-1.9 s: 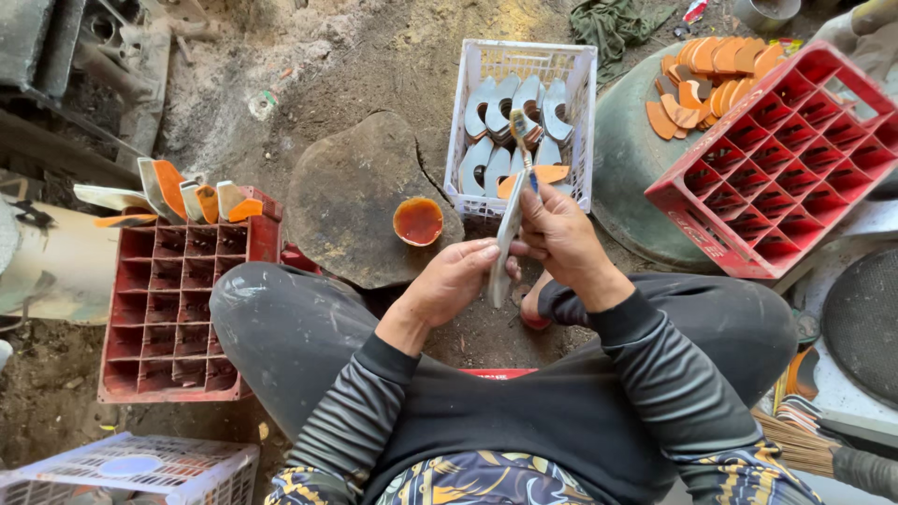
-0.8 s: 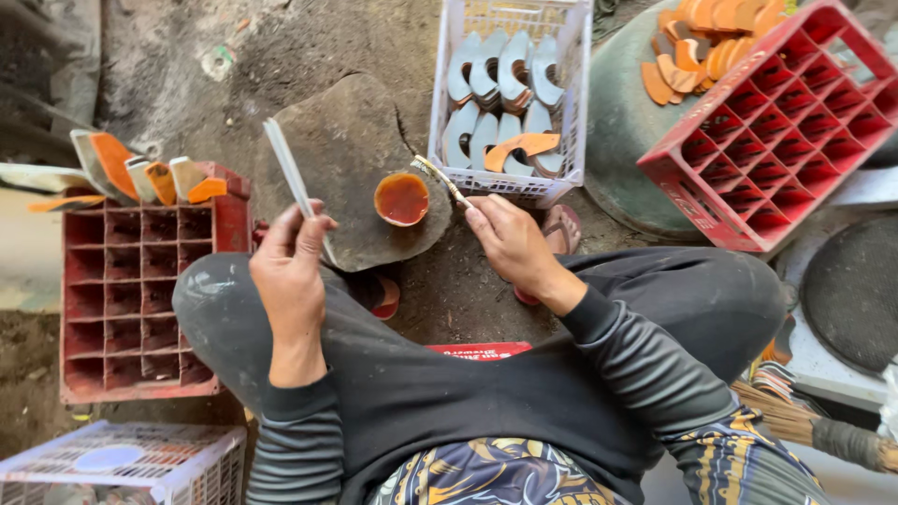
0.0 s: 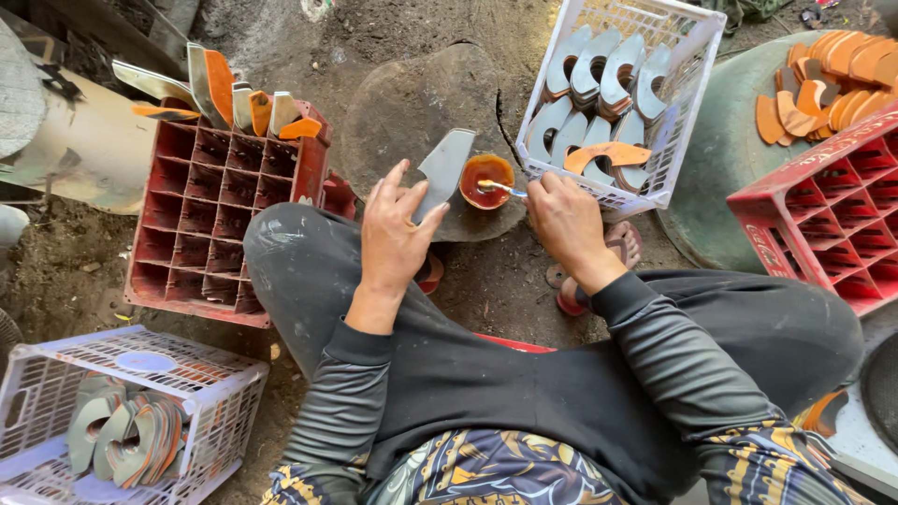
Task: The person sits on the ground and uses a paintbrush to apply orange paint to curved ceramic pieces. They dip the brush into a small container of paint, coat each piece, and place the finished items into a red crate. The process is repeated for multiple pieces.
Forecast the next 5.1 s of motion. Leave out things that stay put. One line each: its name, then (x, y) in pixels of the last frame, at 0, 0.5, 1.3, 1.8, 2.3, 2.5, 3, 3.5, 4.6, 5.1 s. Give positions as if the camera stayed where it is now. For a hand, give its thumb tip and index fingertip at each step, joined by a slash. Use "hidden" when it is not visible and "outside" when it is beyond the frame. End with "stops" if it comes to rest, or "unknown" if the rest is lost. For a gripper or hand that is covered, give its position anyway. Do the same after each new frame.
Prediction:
curved gray flat piece: (436, 182) (410, 170) (430, 175) (423, 174) (440, 174) (468, 187) (472, 191) (465, 198) (462, 194) (409, 175)
small blue-handled brush: (509, 189) (519, 174) (529, 159) (529, 166) (539, 175) (532, 175) (545, 175) (532, 179) (518, 186) (509, 180)
left hand: (444, 209)/(425, 186) (400, 184)/(423, 179) (413, 187)/(440, 180) (413, 188)/(435, 174) (444, 201)/(454, 173) (480, 217)/(489, 188) (486, 232)/(494, 202) (453, 210)/(452, 166) (480, 229)/(482, 199) (395, 185)/(421, 180)
right hand: (523, 197)/(537, 199) (537, 193)/(553, 191) (548, 191)/(543, 200) (543, 198)/(548, 193) (532, 205)/(526, 217) (526, 205)/(526, 229) (531, 207)/(533, 226) (522, 215)/(528, 231) (513, 218)/(518, 239) (527, 205)/(528, 209)

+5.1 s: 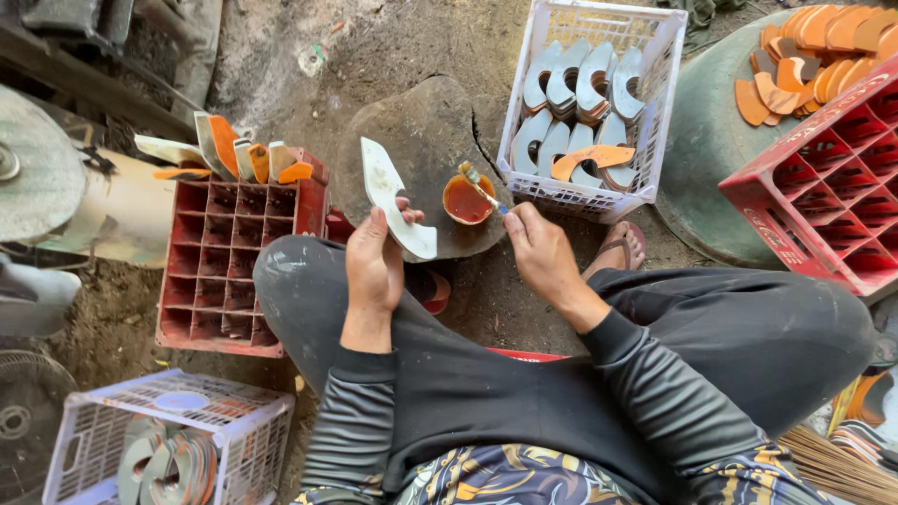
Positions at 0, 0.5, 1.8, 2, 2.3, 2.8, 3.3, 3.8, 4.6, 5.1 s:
curved gray flat piece: (387, 201) (392, 205) (422, 210) (424, 211) (421, 210) (426, 217) (428, 220) (463, 229) (476, 229) (478, 228)
small blue-handled brush: (487, 194) (482, 211) (503, 177) (499, 172) (498, 178) (507, 172) (500, 182) (510, 173) (522, 165) (522, 163)
left hand: (374, 211)/(401, 204) (381, 212)/(405, 202) (408, 220)/(435, 218) (408, 214)/(437, 217) (406, 213)/(435, 216) (406, 216)/(437, 221) (410, 217)/(442, 223) (441, 226)/(473, 240) (452, 240)/(486, 246) (459, 245)/(489, 245)
right hand: (505, 216)/(510, 219) (498, 215)/(500, 210) (531, 196)/(529, 205) (519, 202)/(526, 198) (528, 198)/(522, 207) (530, 191)/(519, 203) (532, 195)/(519, 215) (503, 210)/(492, 211) (509, 204)/(513, 216) (508, 203)/(509, 214)

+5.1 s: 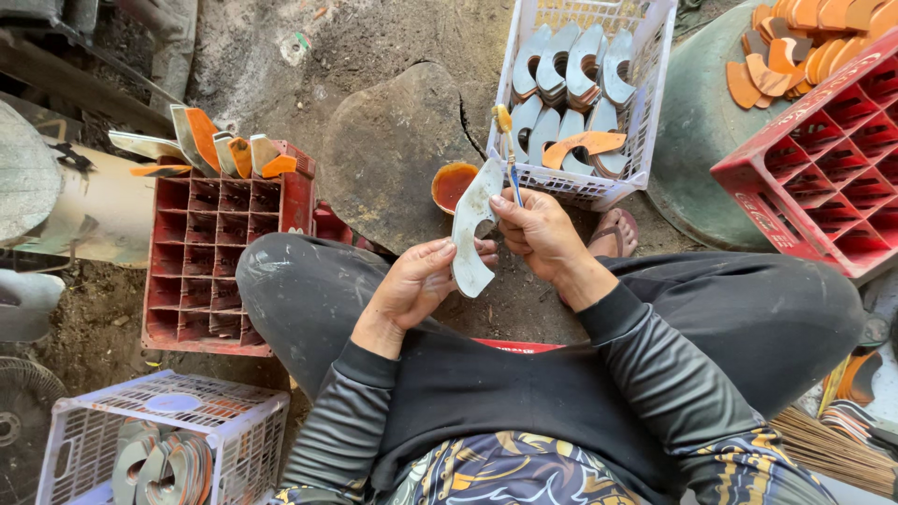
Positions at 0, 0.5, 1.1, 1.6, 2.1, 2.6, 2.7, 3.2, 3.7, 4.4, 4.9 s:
curved gray flat piece: (469, 224) (438, 209) (433, 213) (438, 213) (434, 212) stops
small blue-handled brush: (511, 156) (505, 158) (480, 185) (468, 209) (496, 177) (475, 208) (478, 200) (483, 201) (485, 197) (463, 210) (453, 222)
left hand: (449, 242)/(480, 241) (427, 232)/(454, 228) (417, 232)/(447, 233) (420, 234)/(450, 234) (414, 235)/(443, 231) stops
right hand: (499, 198)/(500, 209) (526, 186)/(522, 199) (501, 208)/(500, 222) (496, 213)/(501, 221) (511, 202)/(515, 214) (501, 223)/(506, 221) (502, 220)/(509, 221) (507, 216)/(513, 218) (511, 210)/(517, 211) (492, 222)/(500, 227) (481, 238)/(490, 241)

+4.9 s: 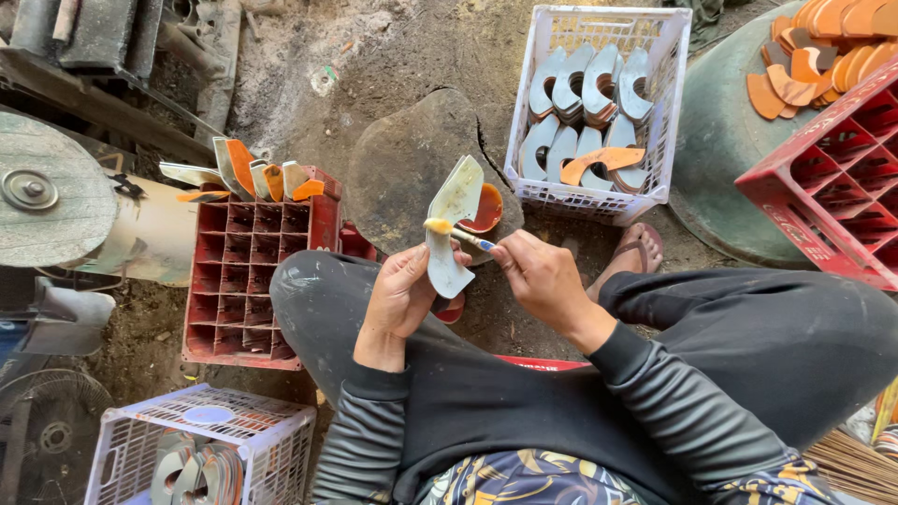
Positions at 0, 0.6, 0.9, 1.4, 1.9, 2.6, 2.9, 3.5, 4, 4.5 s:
curved gray flat piece: (445, 226) (437, 226) (437, 225) (448, 227) (448, 229) (416, 218) (417, 222) (412, 216) (433, 225) (440, 226)
small blue-handled brush: (467, 237) (509, 199) (477, 232) (490, 212) (465, 243) (491, 210) (491, 203) (502, 201) (482, 202) (475, 228)
left hand: (424, 247)/(452, 244) (416, 249)/(447, 243) (414, 247)/(447, 243) (424, 255)/(455, 248) (427, 250)/(457, 247) (427, 255)/(411, 235) (422, 258)/(406, 234) (414, 249)/(400, 226) (430, 256)/(421, 234) (438, 259)/(429, 236)
right hand: (494, 253)/(503, 255) (527, 217)/(534, 226) (502, 247)/(513, 248) (518, 229)/(522, 231) (496, 256)/(507, 257) (508, 215)/(515, 212) (512, 206)/(524, 207) (525, 206)/(515, 223) (498, 223)/(506, 222) (502, 232)/(511, 230)

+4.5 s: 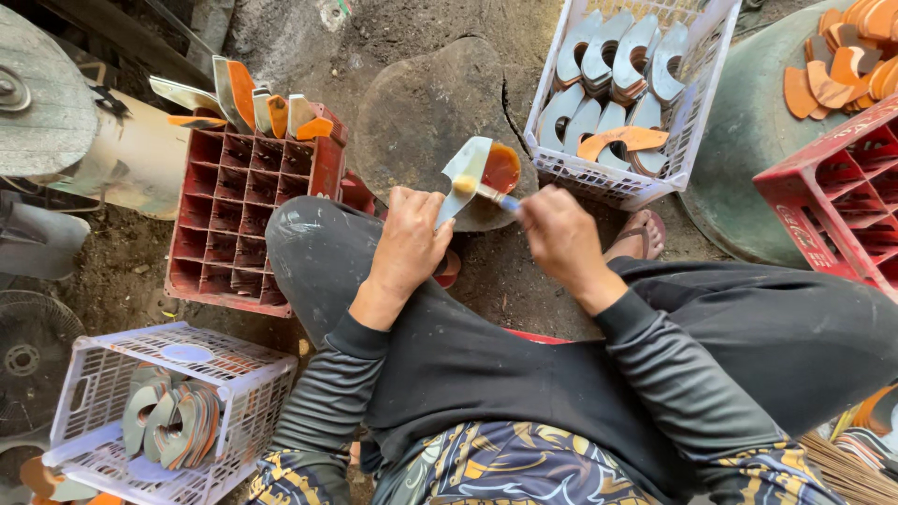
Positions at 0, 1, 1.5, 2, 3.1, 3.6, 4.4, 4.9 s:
curved gray flat piece: (457, 189) (466, 198) (468, 194) (452, 188) (458, 187) (444, 165) (459, 186) (456, 187)
small blue-handled brush: (494, 196) (516, 176) (520, 169) (494, 195) (528, 151) (522, 168) (536, 172) (534, 166)
left hand: (450, 224)/(445, 199) (457, 232)/(451, 207) (458, 230)/(452, 204) (446, 224)/(438, 196) (452, 224)/(442, 197) (458, 200)/(458, 176) (423, 170)/(442, 156) (431, 180)/(441, 154)
right hand: (522, 203)/(530, 203) (530, 199)/(540, 200) (536, 192)/(545, 192) (518, 212)/(527, 213) (541, 182)/(546, 185) (478, 237)/(489, 207) (513, 218)/(519, 203) (510, 217)/(519, 199)

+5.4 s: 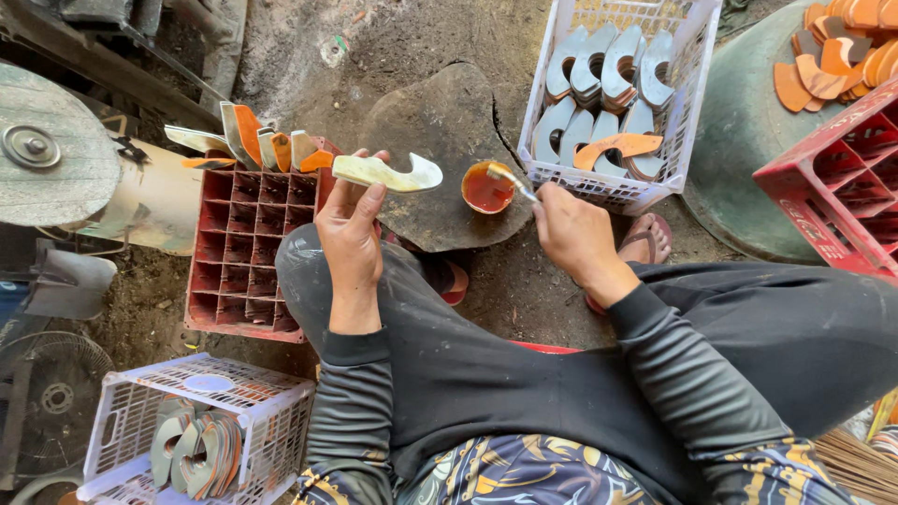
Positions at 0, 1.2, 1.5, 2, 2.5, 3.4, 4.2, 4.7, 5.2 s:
curved gray flat piece: (387, 177) (395, 184) (396, 186) (397, 193) (403, 196) (415, 200) (416, 206) (425, 209) (441, 210)
small blue-handled brush: (518, 185) (527, 199) (519, 188) (523, 181) (522, 180) (524, 165) (524, 177) (509, 176) (475, 220)
left hand: (381, 186)/(363, 150) (381, 196)/(364, 160) (381, 196)/(364, 161) (387, 204)/(368, 168) (394, 209)/(374, 171) (406, 223)/(389, 185) (410, 229)/(385, 190) (421, 232)/(395, 189) (441, 235)/(416, 193)
right hand: (536, 202)/(544, 198) (536, 213)/(561, 214) (538, 203)/(549, 209) (546, 192)/(550, 206) (546, 188)/(545, 199) (548, 188)/(547, 205) (540, 199)/(554, 195) (534, 204)/(540, 195) (492, 244)/(499, 228)

